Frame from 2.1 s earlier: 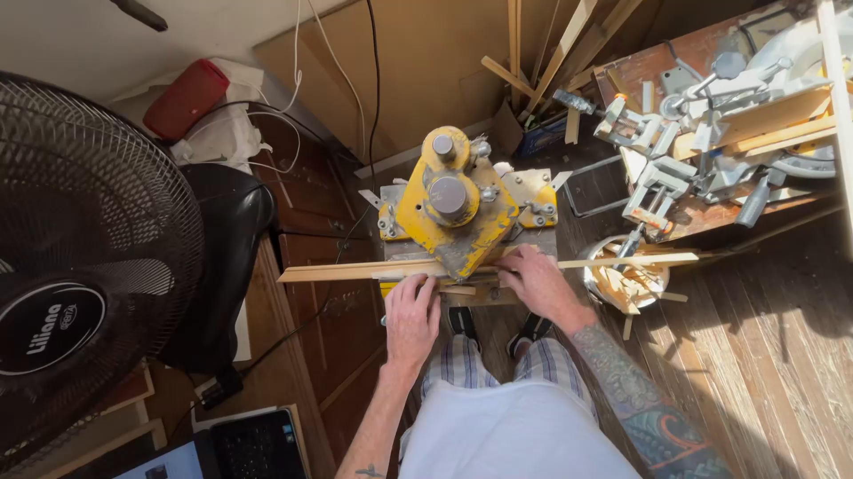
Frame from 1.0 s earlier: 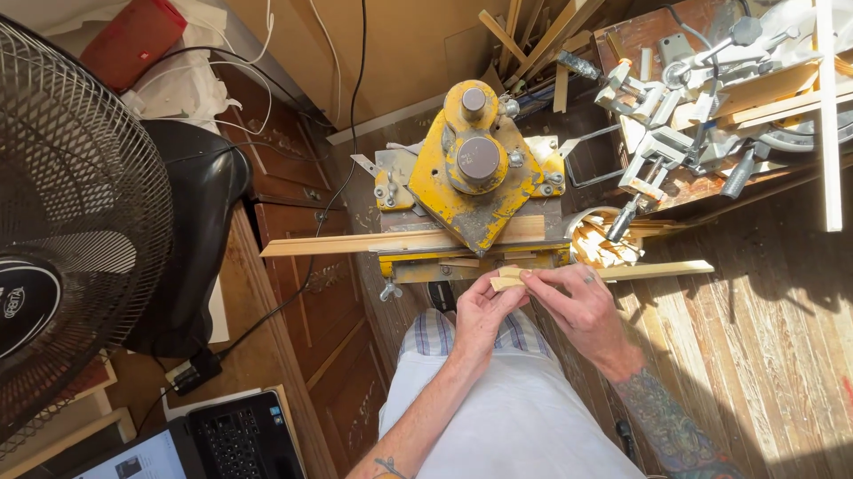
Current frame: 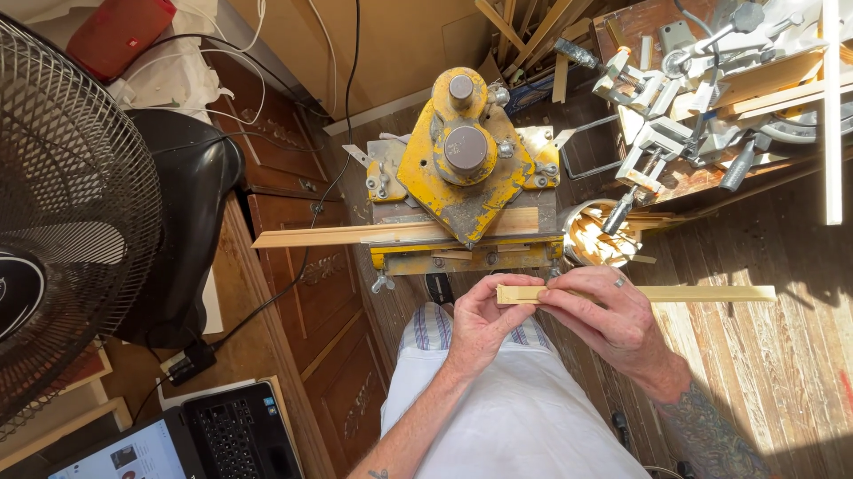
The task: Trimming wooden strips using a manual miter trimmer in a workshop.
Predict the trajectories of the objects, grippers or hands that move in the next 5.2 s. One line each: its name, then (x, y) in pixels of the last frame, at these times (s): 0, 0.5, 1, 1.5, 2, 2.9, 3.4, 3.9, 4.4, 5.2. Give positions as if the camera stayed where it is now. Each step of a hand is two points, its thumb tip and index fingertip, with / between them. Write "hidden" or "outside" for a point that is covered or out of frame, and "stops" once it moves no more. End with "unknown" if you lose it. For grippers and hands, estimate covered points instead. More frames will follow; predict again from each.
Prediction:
thin pale wooden strip: (637, 294) (657, 290) (660, 262) (639, 213) (622, 194) (611, 190) stops
left hand: (531, 307)/(526, 280) (536, 290)/(530, 268) (539, 250)/(533, 241) (533, 228)/(519, 220) (545, 249)/(542, 224) (548, 238)/(525, 204) (545, 247)/(528, 202) stops
right hand: (550, 301)/(543, 298) (560, 291)/(550, 285) (570, 257)/(561, 247) (560, 226)/(548, 221) (539, 205)/(531, 200) (535, 203)/(523, 202) (533, 200)/(524, 198) (555, 135)/(560, 140) (564, 137)/(574, 114) (560, 135)/(564, 135)

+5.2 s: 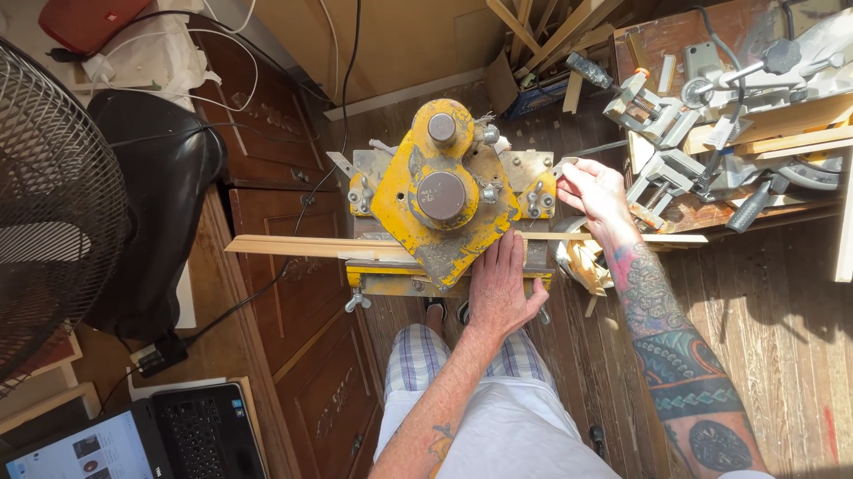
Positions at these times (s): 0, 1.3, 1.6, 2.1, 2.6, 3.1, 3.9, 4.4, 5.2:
left hand: (536, 284)/(519, 237) (544, 281)/(519, 231) (547, 280)/(521, 230) (545, 280)/(519, 230) (541, 284)/(518, 230) (539, 284)/(519, 230) (538, 283)/(521, 232) (533, 280)/(519, 232) (537, 265)/(533, 232)
right hand: (562, 164)/(567, 162) (565, 165)/(575, 144) (561, 165)/(570, 151) (559, 167)/(569, 150) (563, 177)/(581, 151) (534, 238)/(522, 230) (531, 238)/(521, 229) (530, 271)/(515, 226) (510, 262)/(514, 230)

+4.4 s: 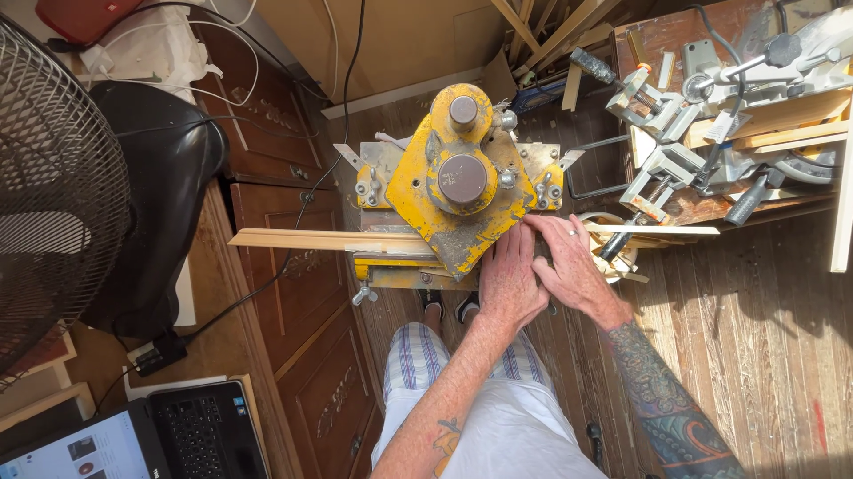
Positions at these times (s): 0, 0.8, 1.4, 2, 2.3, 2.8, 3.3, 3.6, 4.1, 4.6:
thin pale wooden strip: (609, 228) (617, 229) (615, 231) (615, 232) (617, 232) (614, 228) (618, 231) (619, 230) (622, 228) (637, 228)
left hand: (540, 272)/(525, 224) (541, 259)/(537, 226) (526, 283)/(524, 229) (532, 299)/(526, 243) (531, 301)/(529, 243) (525, 278)/(525, 245) (525, 272)/(525, 244) (527, 282)/(529, 240) (536, 292)/(529, 241) (550, 289)/(529, 243)
right hand: (538, 262)/(523, 218) (517, 254)/(522, 221) (507, 257)/(520, 219) (512, 253)/(514, 222) (512, 255)/(514, 222) (514, 251)/(515, 223) (515, 247)/(516, 222) (517, 252)/(517, 223) (515, 271)/(521, 227) (560, 242)/(539, 228)

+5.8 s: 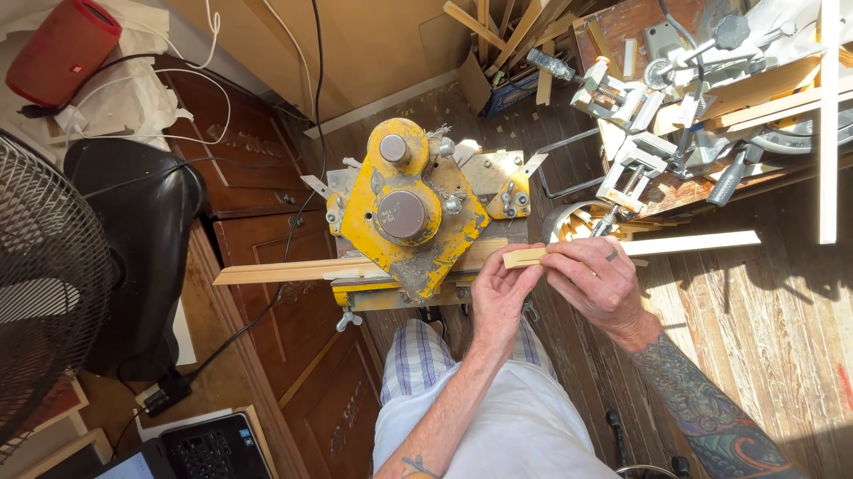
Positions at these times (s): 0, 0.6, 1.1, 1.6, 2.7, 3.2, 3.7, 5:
thin pale wooden strip: (632, 247) (645, 258) (641, 256) (628, 255) (597, 225) (584, 222) stops
left hand: (541, 269)/(525, 243) (542, 275)/(531, 253) (543, 275)/(530, 253) (519, 263)/(505, 247) (506, 281)/(496, 249) (506, 275)/(497, 244) (510, 273)/(495, 244) (508, 263)/(499, 255)
right hand: (545, 259)/(542, 259) (555, 267)/(551, 268) (554, 267)/(552, 269) (537, 264)/(527, 260) (513, 238)/(500, 234) (507, 238)/(486, 238) (504, 236)/(488, 237) (506, 230)/(503, 230)

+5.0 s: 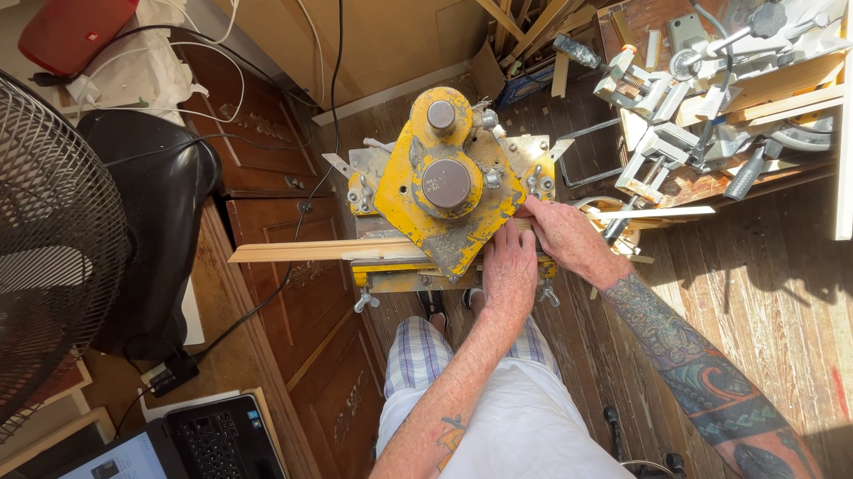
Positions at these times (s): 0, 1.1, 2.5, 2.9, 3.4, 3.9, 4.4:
left hand: (528, 254)/(520, 246) (529, 252)/(519, 221) (527, 235)/(520, 222) (527, 236)/(521, 225) (501, 364)/(504, 331) (393, 281)/(388, 263) (393, 279)/(389, 263)
right hand: (531, 220)/(528, 219) (561, 151)/(555, 139) (507, 258)/(519, 216) (506, 256)/(515, 218) (498, 273)/(512, 220) stops

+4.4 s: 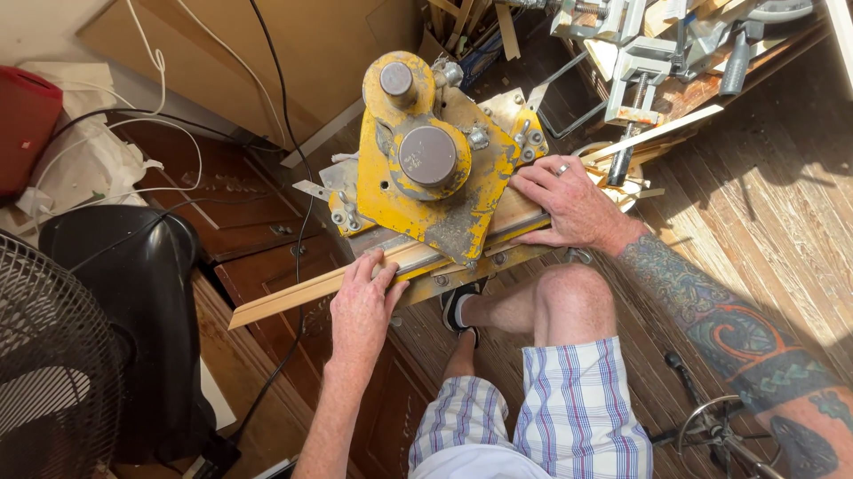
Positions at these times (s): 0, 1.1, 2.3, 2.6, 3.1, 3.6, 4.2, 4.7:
thin pale wooden strip: (618, 146) (616, 139) (619, 149) (624, 143) (631, 142) (677, 151) (717, 155) (739, 159)
left hand: (406, 284)/(396, 269) (406, 277)/(395, 268) (406, 279)/(394, 270) (430, 305)/(413, 282) (553, 232)/(537, 213) (578, 193)/(561, 175) (606, 206)/(593, 180) (619, 211)/(606, 181)
right hand: (507, 242)/(510, 185) (509, 239)/(512, 182) (509, 244)/(511, 184) (523, 251)/(511, 179) (544, 186)/(522, 187) (599, 199)/(583, 185) (641, 190)/(628, 189) (655, 195)/(656, 191)

